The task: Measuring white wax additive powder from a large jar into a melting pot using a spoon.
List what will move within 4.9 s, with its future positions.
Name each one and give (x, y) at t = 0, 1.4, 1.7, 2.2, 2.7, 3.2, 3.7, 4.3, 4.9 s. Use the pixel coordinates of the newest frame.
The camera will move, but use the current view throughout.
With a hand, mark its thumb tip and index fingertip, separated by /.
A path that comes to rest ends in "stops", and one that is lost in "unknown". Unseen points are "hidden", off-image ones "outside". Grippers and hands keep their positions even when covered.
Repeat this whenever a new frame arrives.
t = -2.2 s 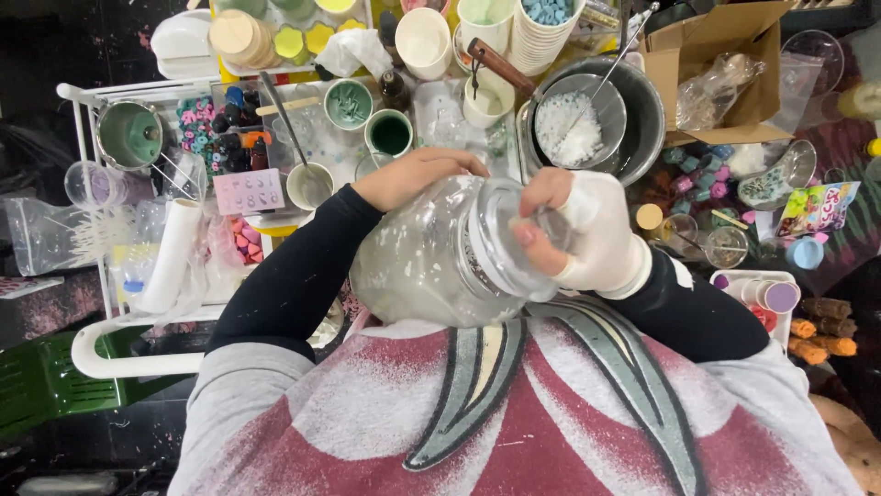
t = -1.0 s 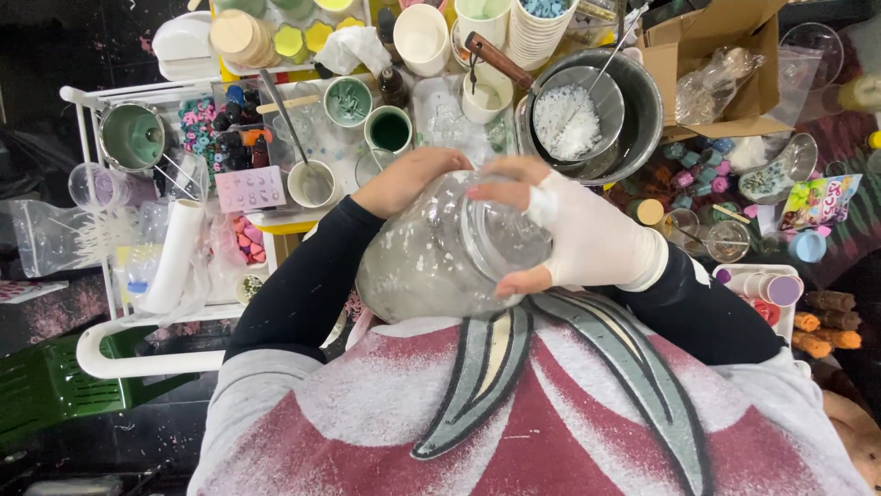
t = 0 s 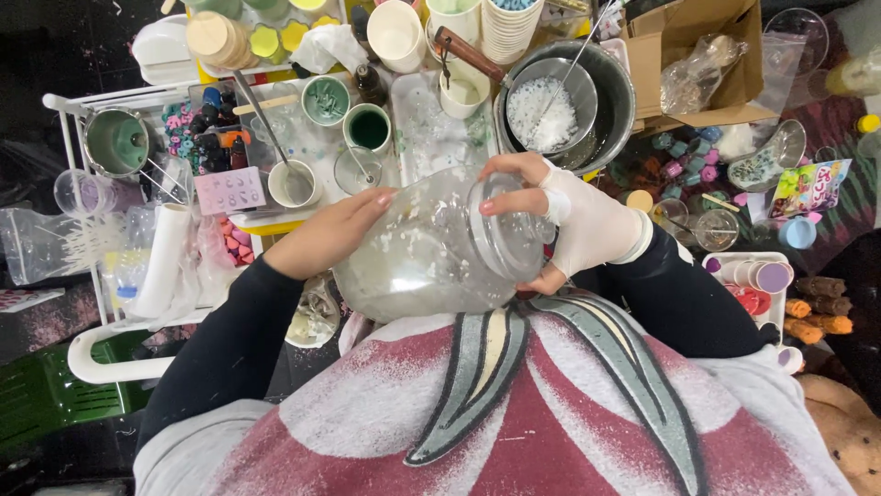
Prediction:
large clear glass jar: (429, 245) (808, 199) (760, 170) (702, 153) (685, 146) (671, 147) (693, 141) (687, 137) (687, 137)
clear glass jar lid: (512, 225) outside (768, 184) (702, 172) (693, 146) (679, 146) stops
left hand: (382, 201)/(399, 195) (702, 168)/(691, 179) (679, 154)/(717, 159) (645, 149)/(667, 151) (645, 147)/(657, 150) (630, 155)/(635, 159) (639, 160)/(638, 156) (693, 234)/(679, 238) (485, 117)/(487, 101)
right hand: (526, 290)/(488, 215) outside (774, 233)/(798, 171) (702, 201)/(721, 169) (689, 172)/(718, 136) (670, 168)/(704, 133) (671, 170)/(721, 137) (684, 201)/(694, 182) (623, 17)/(600, 23)

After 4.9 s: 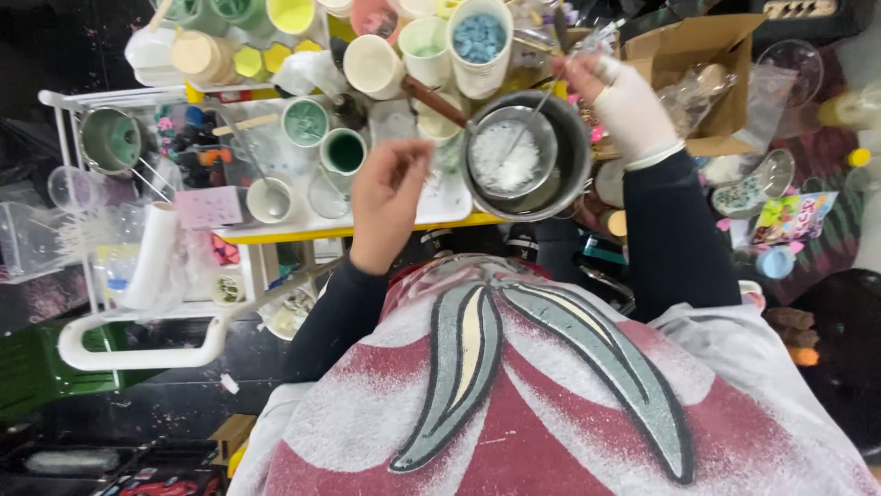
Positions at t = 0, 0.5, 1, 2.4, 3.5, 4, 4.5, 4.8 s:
long thin metal stirring spoon: (531, 114) (515, 161) (536, 163) (530, 160) (511, 176) (524, 159) (526, 161) (494, 145)
left hand: (423, 165)/(425, 148) (430, 106)/(417, 70) (417, 131)/(412, 126) (423, 134)/(414, 128) stops
right hand: (571, 70)/(554, 68) (588, 124)/(575, 137) (558, 168)/(554, 163) (576, 149)/(569, 162) (538, 171)/(538, 180) (564, 152)/(564, 162) (577, 159)/(570, 161) (511, 155)/(519, 159)

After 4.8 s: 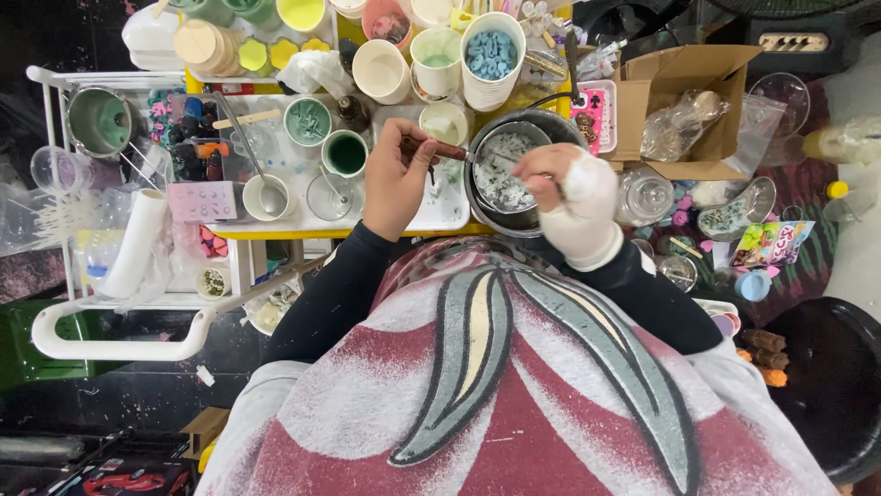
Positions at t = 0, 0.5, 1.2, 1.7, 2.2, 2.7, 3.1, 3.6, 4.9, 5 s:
long thin metal stirring spoon: (504, 161) (524, 187) (516, 188) (517, 166) (521, 170) (529, 166) (519, 181) (530, 178) (533, 170) (537, 188)
right hand: (523, 175)/(529, 177) (562, 194)/(559, 202) (550, 194)/(549, 199) (565, 164)/(560, 178) (562, 181)/(561, 185) (576, 172)/(574, 179) (563, 181)/(559, 188) (583, 184)/(569, 183) (598, 176)/(586, 177) (601, 203)/(580, 207)

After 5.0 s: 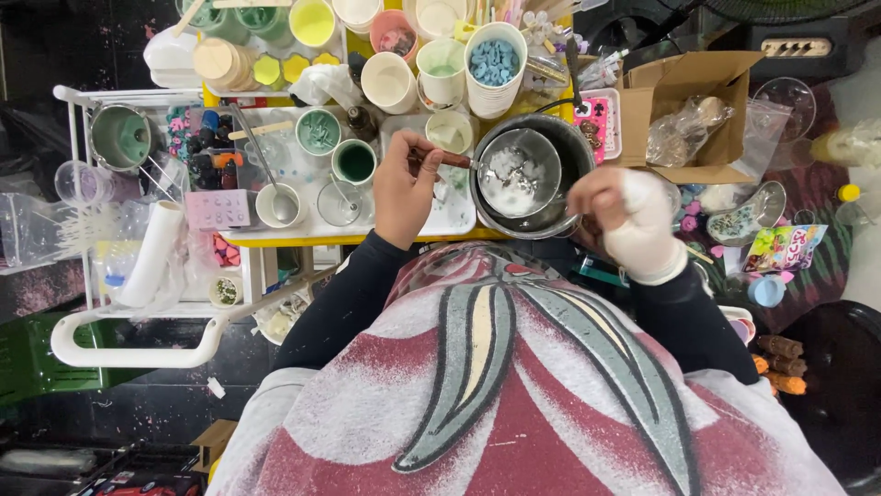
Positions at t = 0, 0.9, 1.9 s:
long thin metal stirring spoon: (540, 187) hidden (516, 179)
right hand: (602, 200)/(583, 205) (466, 148)/(454, 139) (544, 179)/(546, 183)

